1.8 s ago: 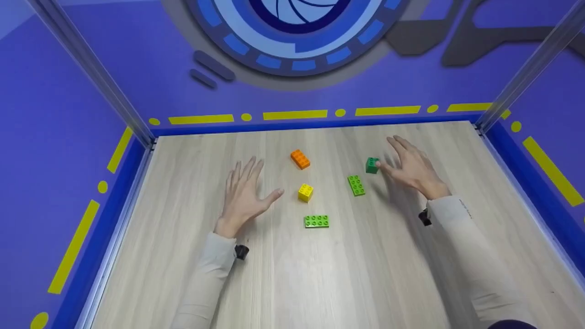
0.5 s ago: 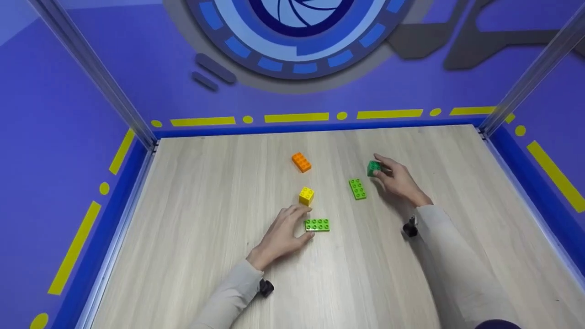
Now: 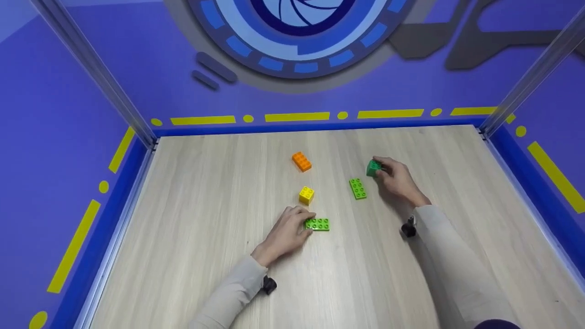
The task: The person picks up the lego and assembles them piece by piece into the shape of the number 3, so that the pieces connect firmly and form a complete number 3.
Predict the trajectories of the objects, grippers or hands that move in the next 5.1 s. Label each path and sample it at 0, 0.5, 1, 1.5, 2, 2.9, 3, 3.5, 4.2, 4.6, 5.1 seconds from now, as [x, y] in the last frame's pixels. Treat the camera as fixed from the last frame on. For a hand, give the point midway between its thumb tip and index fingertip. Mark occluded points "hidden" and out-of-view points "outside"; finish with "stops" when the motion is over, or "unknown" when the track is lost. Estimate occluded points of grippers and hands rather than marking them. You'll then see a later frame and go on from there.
dark green square brick: [373, 168] [372, 167] [359, 175] [352, 184] [346, 190] [339, 203] [338, 205] [333, 211] [329, 217] stops
right hand: [379, 168] [376, 168] [363, 176] [355, 184] [348, 191] [341, 206] [340, 208] [335, 213] [332, 218] stops

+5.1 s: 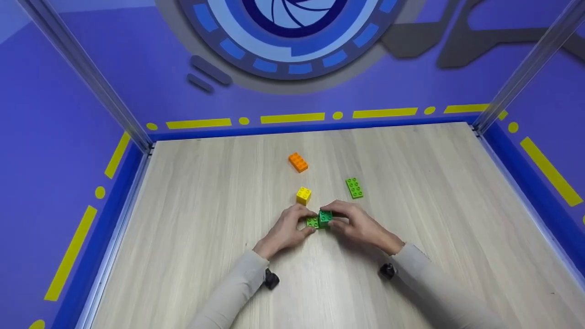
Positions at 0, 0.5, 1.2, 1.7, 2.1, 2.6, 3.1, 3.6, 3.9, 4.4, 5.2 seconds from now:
left hand: [319, 225] [319, 225] [319, 226] [319, 226] [319, 225] [315, 224] [313, 218] [311, 199] [304, 184] [303, 172] [302, 165]

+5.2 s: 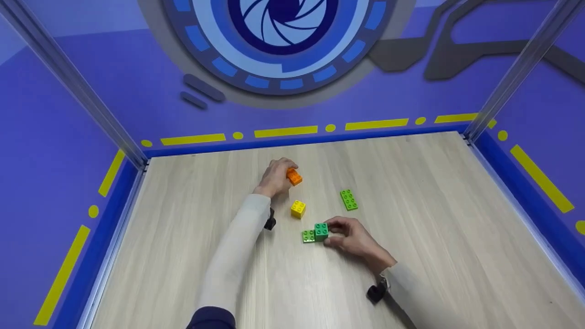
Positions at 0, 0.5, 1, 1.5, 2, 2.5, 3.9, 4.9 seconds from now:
orange rectangular brick: [292, 175] [294, 177] [293, 177] [292, 175] [288, 176] [287, 179] [294, 196] [305, 212]
left hand: [296, 178] [299, 180] [300, 180] [301, 178] [297, 179] [298, 182] [305, 199] [316, 216]

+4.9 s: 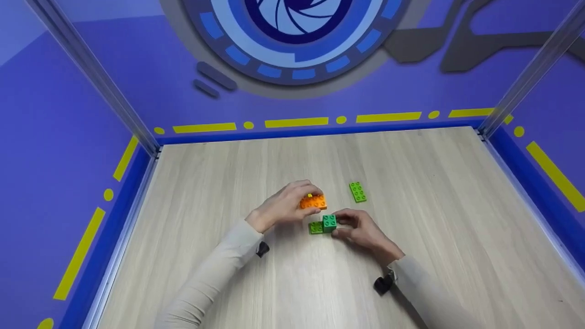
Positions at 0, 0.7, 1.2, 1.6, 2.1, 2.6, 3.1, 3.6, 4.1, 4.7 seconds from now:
orange rectangular brick: [314, 202] [322, 210] [323, 215] stops
left hand: [325, 207] [333, 214] [334, 220] [336, 222] [335, 223] [334, 224] [334, 224] [331, 213] [316, 197] [311, 199]

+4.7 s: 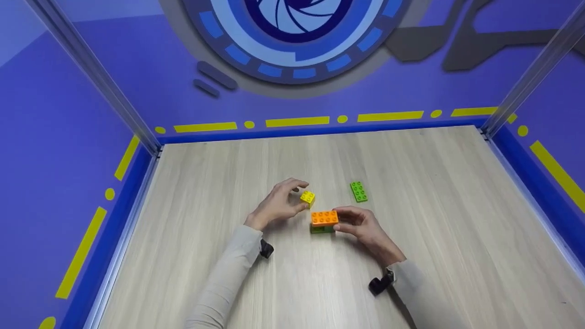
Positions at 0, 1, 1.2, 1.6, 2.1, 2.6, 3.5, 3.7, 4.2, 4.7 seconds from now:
yellow square brick: [307, 198] [306, 198] [305, 197] [303, 198] [301, 194] [307, 192] [319, 196] [321, 198] [326, 200] [329, 205]
left hand: [312, 199] [311, 202] [309, 202] [307, 202] [306, 198] [312, 196] [324, 201] [326, 203] [331, 206] [334, 210]

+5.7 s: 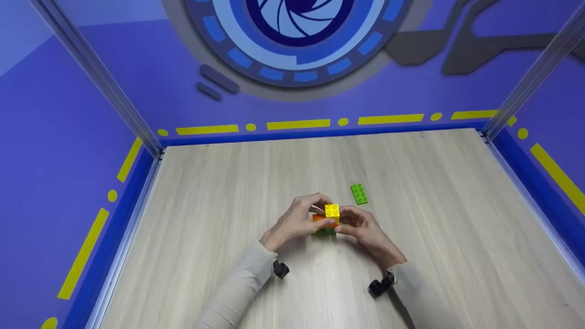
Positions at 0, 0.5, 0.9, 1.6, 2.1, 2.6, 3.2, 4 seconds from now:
left hand: [337, 217] [338, 218] [338, 220] [337, 221] [336, 222] [337, 221] [330, 222] [325, 224]

